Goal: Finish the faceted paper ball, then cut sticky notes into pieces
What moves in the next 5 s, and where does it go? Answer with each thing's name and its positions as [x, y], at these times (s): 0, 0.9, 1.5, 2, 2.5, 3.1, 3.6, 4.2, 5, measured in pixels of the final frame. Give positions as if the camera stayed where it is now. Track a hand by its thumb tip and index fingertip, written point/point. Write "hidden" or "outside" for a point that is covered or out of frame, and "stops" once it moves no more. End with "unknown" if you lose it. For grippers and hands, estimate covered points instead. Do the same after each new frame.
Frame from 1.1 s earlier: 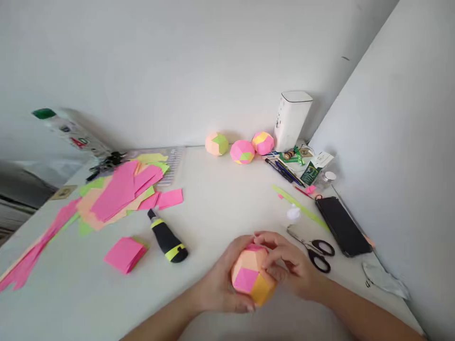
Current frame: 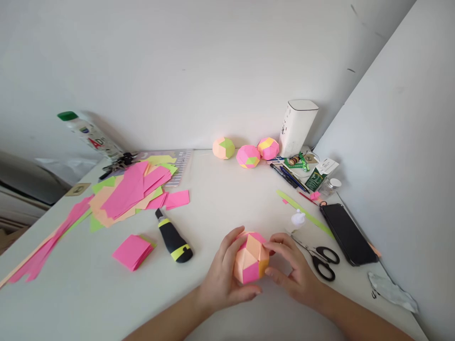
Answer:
pink, peach and orange faceted paper ball: [251, 258] [248, 258] [252, 260] [252, 260] [252, 261] [251, 260] [252, 261] [250, 258] [251, 268]
left hand: [261, 294]/[248, 236] [260, 274]/[255, 245] [260, 272]/[262, 259] [263, 282]/[262, 263] [260, 281]/[262, 264] [260, 281]/[263, 264] [258, 278]/[262, 261] [254, 273]/[259, 257] [258, 284]/[258, 249]
right hand: [270, 270]/[264, 249] [269, 273]/[265, 260] [268, 266]/[267, 264] [272, 267]/[267, 264] [273, 269]/[269, 272] [273, 270]/[267, 269] [268, 277]/[262, 268] [275, 266]/[264, 267] [267, 287]/[257, 266]

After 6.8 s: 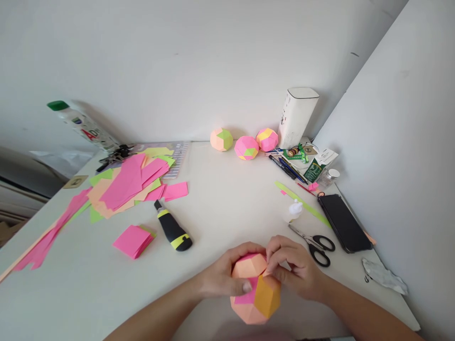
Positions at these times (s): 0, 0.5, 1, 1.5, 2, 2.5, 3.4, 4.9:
pink, peach and orange faceted paper ball: [255, 289] [257, 297] [251, 296] [249, 283] [245, 272] [240, 242] [248, 288] [244, 269]
black-handled scissors: [313, 243] [313, 243] [313, 243] [313, 243] [313, 243] [294, 228] [283, 261] [289, 247]
left hand: [252, 293]/[267, 255] [255, 292]/[267, 259] [253, 308]/[266, 267] [252, 302]/[262, 256] [253, 294]/[260, 250] [247, 252]/[248, 230] [243, 303]/[265, 249] [250, 291]/[258, 238]
right hand: [271, 270]/[269, 277] [271, 272]/[268, 281] [270, 278]/[263, 287] [272, 282]/[260, 284] [273, 274]/[258, 279] [290, 236]/[294, 246] [274, 248]/[271, 247] [283, 249]/[279, 248]

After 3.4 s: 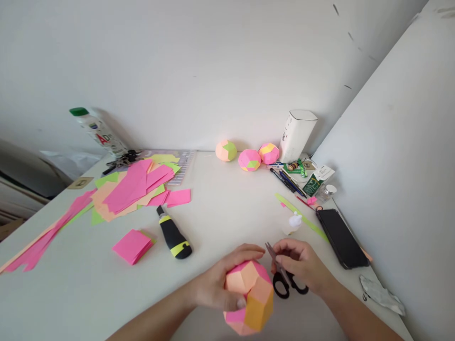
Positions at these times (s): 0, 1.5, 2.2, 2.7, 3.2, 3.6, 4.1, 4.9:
pink, peach and orange faceted paper ball: [249, 297] [244, 279] [239, 267] [240, 270] [240, 273] [243, 282] [243, 281] [247, 300]
black-handled scissors: [282, 272] [289, 257] [285, 283] [287, 285] [289, 286] [290, 285] [291, 285] [286, 279]
left hand: [244, 311]/[265, 260] [250, 302]/[259, 249] [244, 285]/[254, 243] [246, 291]/[255, 245] [246, 294]/[254, 245] [247, 292]/[258, 252] [248, 289]/[257, 252] [241, 330]/[260, 270]
right hand: [274, 259]/[271, 258] [283, 260]/[279, 259] [296, 270]/[281, 283] [297, 274]/[281, 287] [295, 280]/[278, 288] [295, 280]/[280, 282] [296, 280]/[279, 284] [280, 282]/[275, 284]

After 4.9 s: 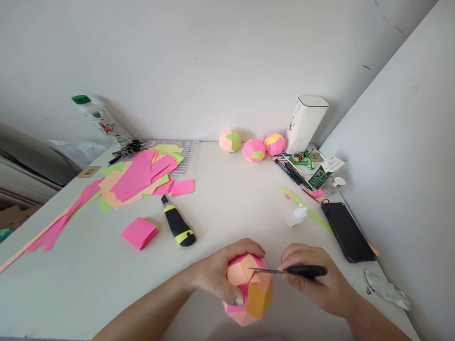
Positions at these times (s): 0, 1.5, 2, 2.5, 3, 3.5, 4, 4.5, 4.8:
pink, peach and orange faceted paper ball: [249, 289] [243, 284] [245, 286] [246, 291] [246, 291] [246, 290] [246, 290] [246, 300] [245, 297]
black-handled scissors: [290, 271] [277, 257] [267, 283] stops
left hand: [243, 317]/[263, 261] [243, 297]/[261, 262] [248, 305]/[267, 270] [251, 316]/[267, 283] [250, 311]/[268, 279] [251, 309]/[268, 277] [250, 309]/[267, 276] [250, 319]/[267, 280] [249, 312]/[267, 275]
right hand: [283, 274]/[278, 275] [292, 257]/[273, 255] [271, 285]/[259, 281] [262, 291]/[261, 296] [259, 289]/[262, 295] [260, 286]/[262, 288] [256, 287]/[262, 287] [264, 294]/[259, 296] [267, 289]/[257, 291]

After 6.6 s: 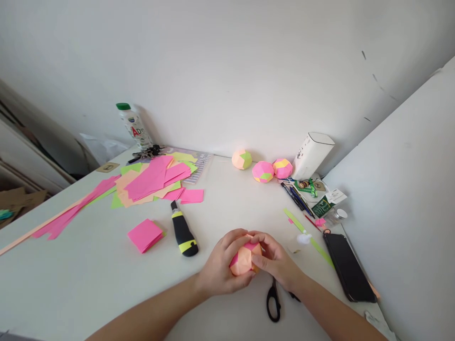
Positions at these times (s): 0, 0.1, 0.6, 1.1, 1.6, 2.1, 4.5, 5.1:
pink, peach and orange faceted paper ball: [246, 260] [246, 260] [247, 260] [243, 292] [249, 270] [249, 263] [253, 261] [253, 262]
left hand: [252, 269]/[255, 239] [252, 270]/[255, 239] [255, 281]/[258, 241] [242, 260]/[254, 241] [255, 299]/[258, 243] [257, 288]/[259, 244] [256, 283]/[254, 239] [255, 281]/[254, 239]
right hand: [254, 257]/[251, 245] [254, 257]/[252, 245] [253, 266]/[253, 249] [251, 292]/[244, 255] [255, 251]/[248, 247] [254, 277]/[244, 244] unknown

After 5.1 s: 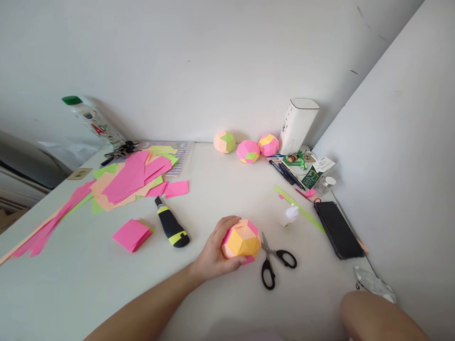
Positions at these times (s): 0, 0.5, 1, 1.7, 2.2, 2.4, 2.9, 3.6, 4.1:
small glue bottle with yellow label: [290, 216] [290, 216] [291, 211] [284, 204] [281, 205] [281, 200] [279, 207] [269, 221] [267, 226]
left hand: [245, 258]/[242, 220] [244, 253]/[240, 220] [242, 245]/[238, 217] [245, 248]/[241, 216] [243, 243]/[239, 214] [241, 241]/[237, 213] [242, 245]/[238, 214] [243, 244]/[239, 214] [245, 249]/[242, 219]

